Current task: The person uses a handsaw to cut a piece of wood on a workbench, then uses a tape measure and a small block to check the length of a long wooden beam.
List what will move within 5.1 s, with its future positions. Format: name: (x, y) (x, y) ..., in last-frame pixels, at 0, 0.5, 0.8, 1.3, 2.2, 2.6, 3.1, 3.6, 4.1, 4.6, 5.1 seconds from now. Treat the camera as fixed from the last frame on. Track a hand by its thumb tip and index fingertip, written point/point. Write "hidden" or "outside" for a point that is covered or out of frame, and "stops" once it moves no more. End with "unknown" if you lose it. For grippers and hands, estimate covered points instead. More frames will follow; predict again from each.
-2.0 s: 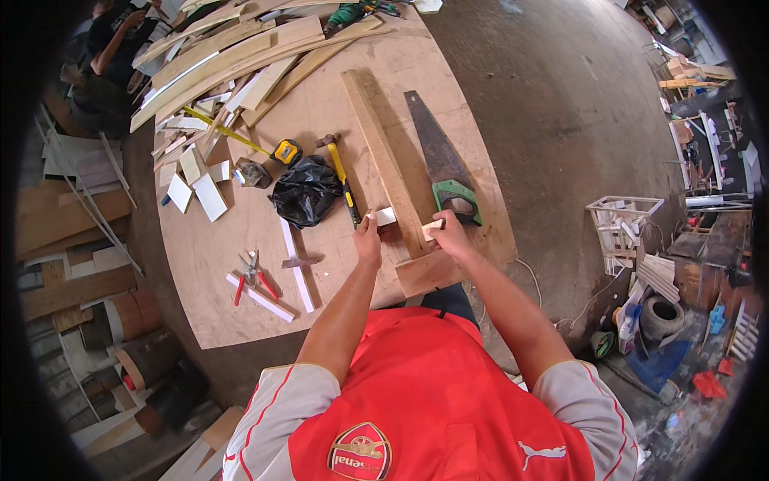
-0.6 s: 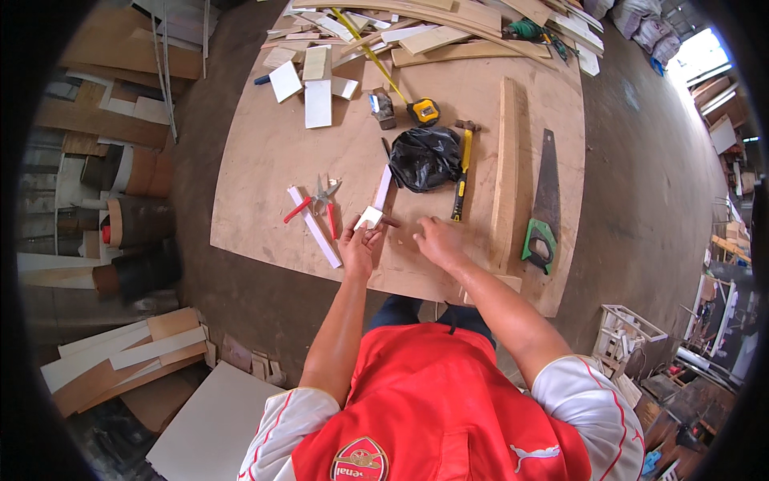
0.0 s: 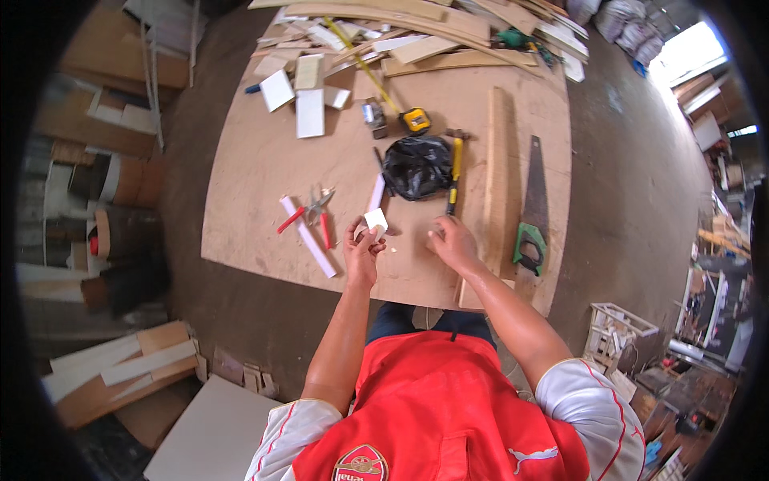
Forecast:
handsaw with green handle: (533, 208) (531, 203) (543, 211) (587, 268) (587, 252) (586, 256) (586, 256) (588, 252) (589, 256) (591, 252) (598, 255)
small white-faced wood block: (375, 221) (480, 216) (515, 223) (552, 234) (548, 236) stops
left hand: (373, 231)/(364, 219) (479, 217)/(475, 203) (516, 220)/(510, 210) (553, 231)/(547, 223) (552, 205)/(546, 191) (550, 205)/(546, 191) (552, 205)/(546, 193) (547, 206)/(544, 194) (546, 209)/(544, 195) stops
right hand: (434, 233)/(437, 224) (517, 268)/(524, 253) (538, 262)/(543, 255) (575, 294)/(580, 294) (573, 295)/(578, 294) (572, 298)/(576, 298) (571, 297)/(576, 297) (574, 296)/(578, 295) (574, 301)/(579, 299) (577, 295)/(581, 295) (583, 298)/(588, 299)

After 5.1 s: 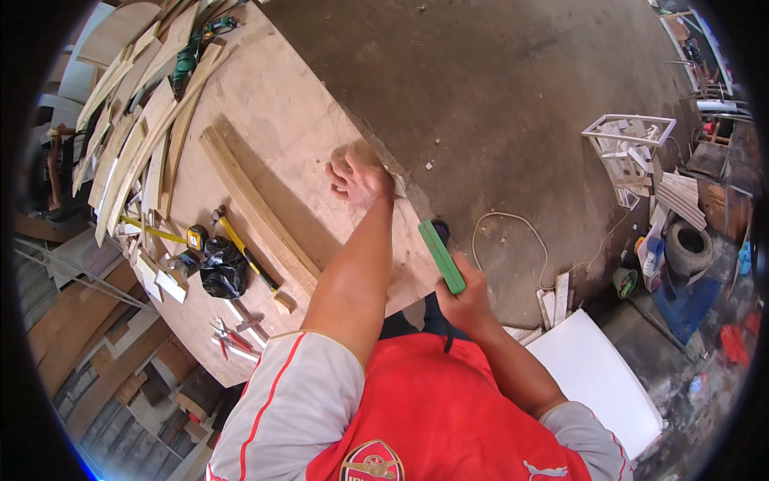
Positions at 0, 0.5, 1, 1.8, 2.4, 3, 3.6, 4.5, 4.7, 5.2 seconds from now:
handsaw with green handle: (415, 209) (408, 195) (404, 177) (405, 185) (405, 188) (399, 169) (380, 162) (395, 171) (406, 187) (392, 171)
left hand: (369, 163)/(352, 147) (367, 166)/(352, 150) (365, 167)/(353, 150) (367, 167)/(355, 150) (363, 168)/(353, 150) (366, 172)/(353, 151) (361, 160)/(350, 150) (355, 162)/(345, 152) stops
right hand: (444, 276)/(451, 275) (441, 257)/(440, 249) (433, 241)/(430, 231) (433, 244)/(431, 234) (432, 250)/(431, 238) (420, 226)/(424, 218) (409, 221)/(412, 213) (431, 240)/(426, 228) (436, 253)/(441, 243) (426, 232)/(423, 214)

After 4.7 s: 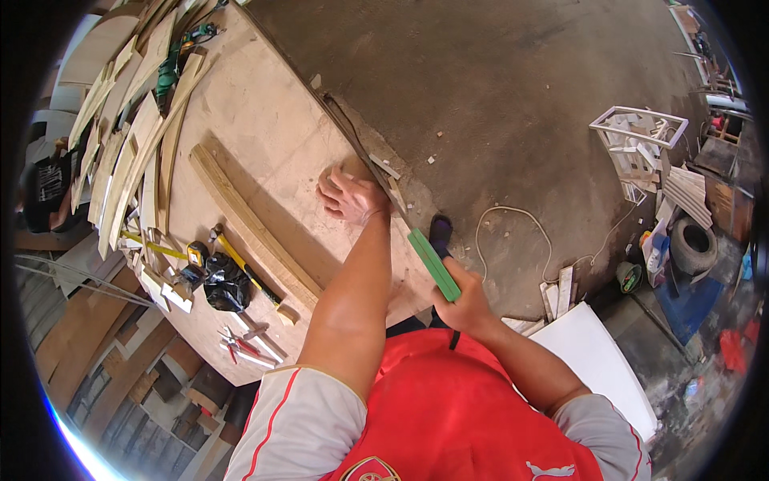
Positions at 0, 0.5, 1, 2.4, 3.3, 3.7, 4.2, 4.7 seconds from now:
handsaw with green handle: (400, 214) (386, 193) (394, 200) (389, 196) (390, 202) (413, 224) (389, 188) (387, 186)
right hand: (431, 282)/(437, 274) (423, 256)/(419, 238) (427, 262)/(426, 248) (424, 253)/(423, 243) (428, 263)/(430, 253) (452, 295)/(454, 288) (426, 254)/(421, 239) (429, 253)/(423, 240)

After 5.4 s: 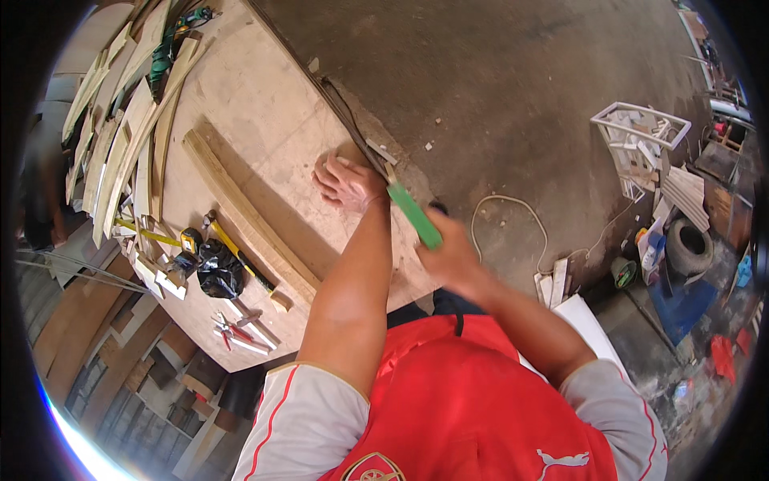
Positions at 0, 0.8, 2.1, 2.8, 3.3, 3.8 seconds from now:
handsaw with green handle: (384, 174) (377, 160) (395, 184) (407, 211) (398, 201) (384, 168)
right hand: (421, 241)/(417, 227) (415, 231)/(408, 215) (431, 244)/(424, 230) (440, 271)/(436, 256) (433, 259)/(431, 245) (419, 231)/(409, 206)

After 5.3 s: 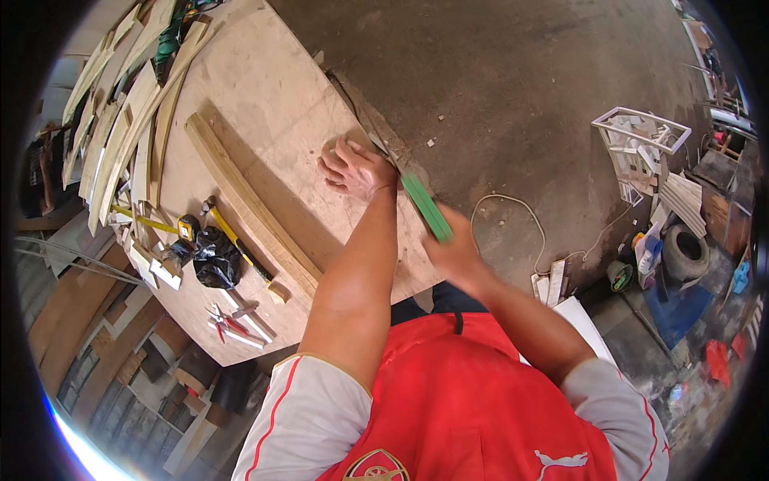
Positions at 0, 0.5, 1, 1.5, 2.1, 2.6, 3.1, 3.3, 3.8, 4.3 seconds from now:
handsaw with green handle: (400, 172) (399, 161) (417, 201) (406, 193) (410, 196) (395, 159) (399, 175) (413, 208) (396, 163) (396, 160)
right hand: (425, 237)/(416, 218) (430, 228)/(420, 205) (443, 262)/(441, 251) (435, 256)/(434, 247) (431, 255)/(426, 238) (421, 229)/(411, 203) (428, 243)/(426, 235) (436, 264)/(435, 255) (423, 237)/(410, 207) (422, 227)/(416, 211)

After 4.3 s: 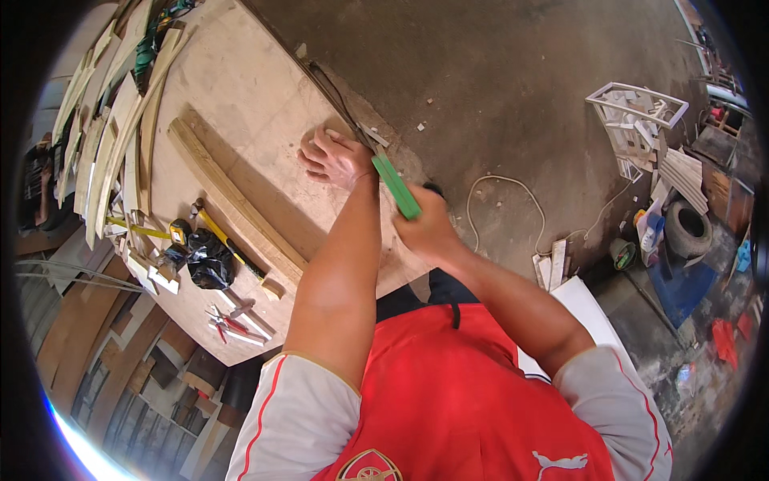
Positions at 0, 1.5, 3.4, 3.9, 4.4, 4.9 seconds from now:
handsaw with green handle: (370, 149) (459, 187) (272, 379) (240, 355) (202, 292) (196, 306)
small white-faced wood block: hidden hidden (263, 303) (242, 326) (215, 338) (219, 353)
left hand: (334, 135)/(321, 127) (338, 134)/(333, 134) (258, 307)/(268, 308) (219, 319)/(224, 307) (202, 321)/(211, 322) (216, 320)/(229, 323)
right hand: (402, 215)/(395, 199) (469, 239)/(473, 235) (320, 396)/(324, 396) (288, 372)/(284, 372) (252, 318)/(247, 314) (214, 373)/(207, 367)

